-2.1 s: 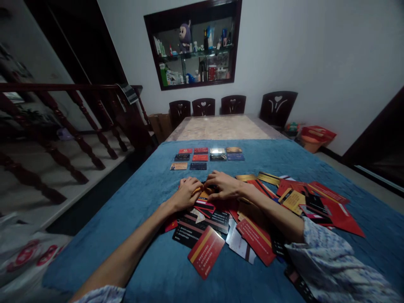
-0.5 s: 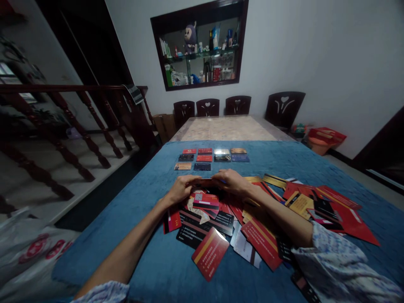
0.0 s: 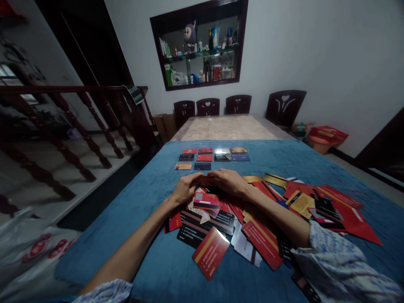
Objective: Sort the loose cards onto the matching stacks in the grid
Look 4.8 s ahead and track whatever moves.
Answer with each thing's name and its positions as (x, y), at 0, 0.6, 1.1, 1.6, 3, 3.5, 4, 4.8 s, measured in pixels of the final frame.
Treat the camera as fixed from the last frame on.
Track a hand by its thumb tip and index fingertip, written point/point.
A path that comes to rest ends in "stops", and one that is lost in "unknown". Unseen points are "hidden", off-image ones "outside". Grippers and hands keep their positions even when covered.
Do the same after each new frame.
yellow card: (205, 180) (206, 177) (203, 177) (200, 179) (182, 166) stops
left hand: (195, 184)/(204, 175) (193, 181)/(201, 171) (195, 184)/(200, 169) (191, 185)/(199, 172) (176, 172)/(180, 169) stops
right hand: (213, 180)/(207, 176) (214, 184)/(207, 172) (213, 181)/(209, 172) (208, 186)/(207, 176) (188, 170)/(190, 166) (189, 170)/(190, 166) (189, 169)/(190, 165) (207, 171)/(206, 174)

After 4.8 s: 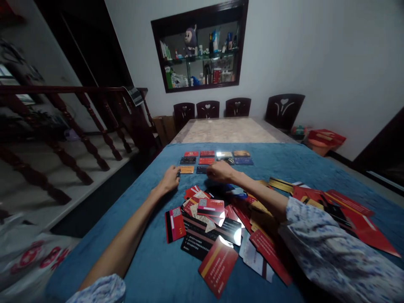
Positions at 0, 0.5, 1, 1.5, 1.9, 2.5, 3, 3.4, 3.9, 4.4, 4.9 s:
red card with QR code: (211, 207) (211, 207) (210, 203) (209, 202) (209, 200) (205, 192) (205, 188) (206, 186) (208, 184) (212, 181) (222, 173)
left hand: (177, 178)/(183, 171) (200, 192)/(203, 193) (203, 211)/(207, 207) (204, 213)/(206, 207) (203, 206)/(204, 206) (194, 192)/(201, 189) (194, 193)/(202, 184) (193, 190)/(202, 180) (200, 192)/(205, 176) (203, 188)/(208, 173) (213, 179)/(217, 170)
right hand: (211, 175)/(209, 178) (219, 193)/(218, 195) (218, 210)/(215, 203) (220, 219)/(216, 205) (219, 209)/(215, 204) (218, 192)/(212, 191) (218, 191)/(209, 183) (217, 191)/(208, 182) (219, 188)/(211, 179) (222, 186)/(218, 177) (231, 179)/(230, 173)

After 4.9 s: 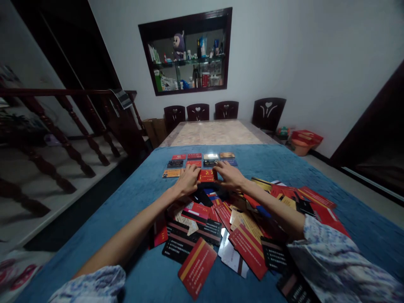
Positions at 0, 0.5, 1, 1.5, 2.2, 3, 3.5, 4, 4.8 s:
left hand: (198, 182)/(203, 173) (204, 177)/(205, 173) (204, 178)/(205, 175) (204, 177)/(207, 174) (201, 177)/(205, 173) (220, 190)/(227, 185) (236, 198)/(251, 195) (237, 197)/(248, 194) (246, 202)/(242, 195)
right hand: (216, 181)/(215, 175) (220, 178)/(219, 174) (220, 178)/(219, 175) (219, 177)/(219, 175) (218, 176)/(217, 169) (244, 183)/(241, 181) (256, 189)/(253, 190) (256, 193)/(248, 191) (252, 190)/(243, 186)

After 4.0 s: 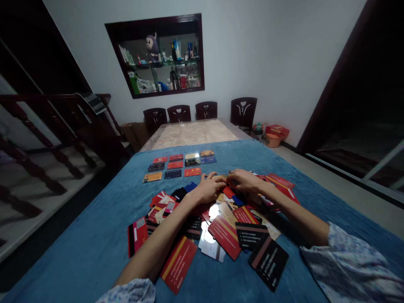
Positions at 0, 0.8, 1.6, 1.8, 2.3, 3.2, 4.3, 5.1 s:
red card with gold stripe: hidden (221, 188) (221, 187) (222, 187) (218, 180) (217, 180) (209, 176) (187, 173)
left hand: (217, 193)/(227, 188) (224, 196)/(220, 190) (222, 198)/(216, 197) (216, 195)/(215, 197) (207, 184)/(212, 188) (204, 184)/(214, 177) (202, 186)/(206, 176) (178, 180)/(182, 175)
right hand: (233, 186)/(226, 186) (230, 184)/(222, 182) (229, 190)/(225, 189) (229, 191)/(225, 190) (227, 182)/(222, 184) (226, 182)/(219, 174) (216, 182)/(214, 173) (194, 178)/(194, 173)

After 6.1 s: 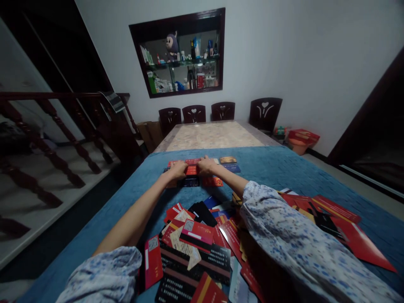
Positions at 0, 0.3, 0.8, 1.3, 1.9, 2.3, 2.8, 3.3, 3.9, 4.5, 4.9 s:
right hand: (199, 174)/(198, 169) (199, 175)/(199, 170) (198, 174)/(198, 171) (199, 174)/(197, 171) (200, 174)/(199, 170) (205, 181)/(201, 176) (216, 194)/(211, 189) (210, 220)/(206, 216) (206, 239)/(204, 232) (205, 248)/(204, 228) (205, 243)/(208, 234)

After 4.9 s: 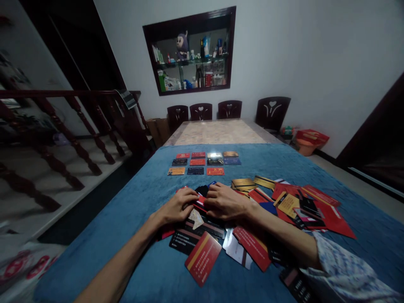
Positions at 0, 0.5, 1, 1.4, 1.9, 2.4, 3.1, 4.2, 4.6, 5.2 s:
red card with QR code: (201, 202) (199, 194) (199, 189) (199, 190) (201, 187) (201, 186) (206, 181) (214, 168) stops
left hand: (194, 204)/(203, 203) (189, 197)/(199, 194) (188, 195)/(197, 183) (188, 193)/(196, 183) (190, 189)/(196, 185) (192, 188)/(197, 182) (196, 189)/(201, 174) (205, 174)/(209, 169) (206, 173)/(209, 172) (205, 174)/(207, 175)
right hand: (206, 213)/(209, 208) (209, 196)/(210, 200) (211, 190)/(206, 188) (212, 190)/(207, 187) (213, 190)/(206, 183) (215, 186)/(208, 180) (216, 183)/(211, 176) (221, 173)/(221, 169) (222, 174)/(220, 170) (223, 175)/(222, 173)

